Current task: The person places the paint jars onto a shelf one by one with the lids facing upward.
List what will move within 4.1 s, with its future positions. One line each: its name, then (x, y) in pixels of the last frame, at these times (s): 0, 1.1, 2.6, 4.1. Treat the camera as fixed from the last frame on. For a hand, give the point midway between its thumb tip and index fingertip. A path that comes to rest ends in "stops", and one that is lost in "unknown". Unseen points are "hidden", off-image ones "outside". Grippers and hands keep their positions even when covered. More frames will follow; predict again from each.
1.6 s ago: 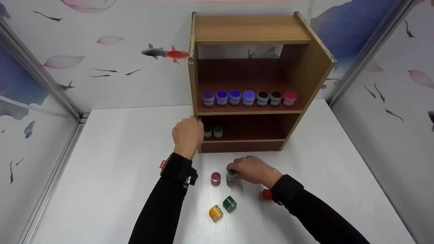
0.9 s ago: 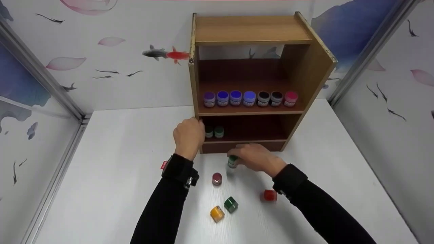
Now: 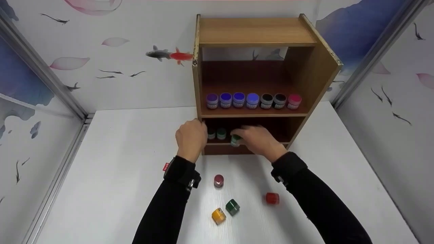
right hand: (237, 139) (235, 133) (243, 151) (233, 208)

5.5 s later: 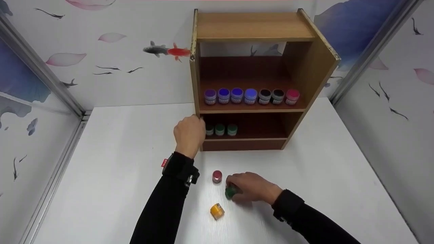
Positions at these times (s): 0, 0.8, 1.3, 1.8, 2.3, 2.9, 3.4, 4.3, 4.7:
dark green paint jar: (231, 192) (229, 191) (230, 190) (231, 188) (233, 182) (242, 162) (247, 139) (242, 129) (242, 129)
right hand: (233, 192) (232, 189) (233, 190) (232, 186) (234, 182) (243, 161) (248, 137) (243, 128) (242, 128)

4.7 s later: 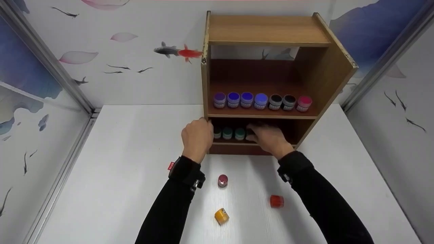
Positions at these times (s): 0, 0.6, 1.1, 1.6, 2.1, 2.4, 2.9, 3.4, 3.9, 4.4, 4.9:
right hand: (250, 133) (251, 131) (255, 140) (251, 163) (237, 177) (228, 180) (224, 176) (225, 180) (225, 181) stops

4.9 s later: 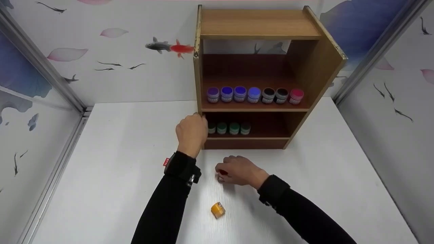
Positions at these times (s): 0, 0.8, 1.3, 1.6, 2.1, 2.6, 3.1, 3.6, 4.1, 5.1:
dark red paint jar: (222, 175) (236, 164) (245, 156) (251, 148) (260, 137) (258, 130) stops
right hand: (224, 176) (235, 165) (244, 156) (251, 148) (260, 136) (259, 128) (257, 127) (258, 125) (267, 153) (270, 196)

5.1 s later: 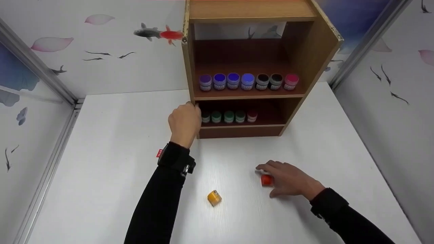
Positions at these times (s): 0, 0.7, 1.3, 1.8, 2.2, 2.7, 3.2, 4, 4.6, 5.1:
orange-red paint jar: (267, 180) (266, 179) (263, 174) (263, 171) (263, 170) (262, 166) (264, 153) (266, 130) (266, 118) (263, 117)
right hand: (266, 183) (269, 180) (267, 174) (265, 172) (264, 171) (265, 166) (265, 153) (267, 130) (266, 118) (264, 115)

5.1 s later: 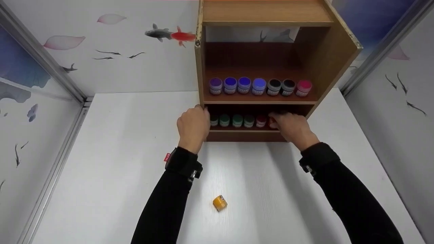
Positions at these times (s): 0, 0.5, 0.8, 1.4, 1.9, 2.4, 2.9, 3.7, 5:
yellow paint jar: (220, 203) (220, 203) (220, 203) (220, 203) (220, 203) (220, 203) (220, 203) (219, 198) (221, 186)
right hand: (273, 121) (272, 121) (271, 118) (270, 129) (238, 166) (227, 194) (225, 201) (222, 199) (225, 185)

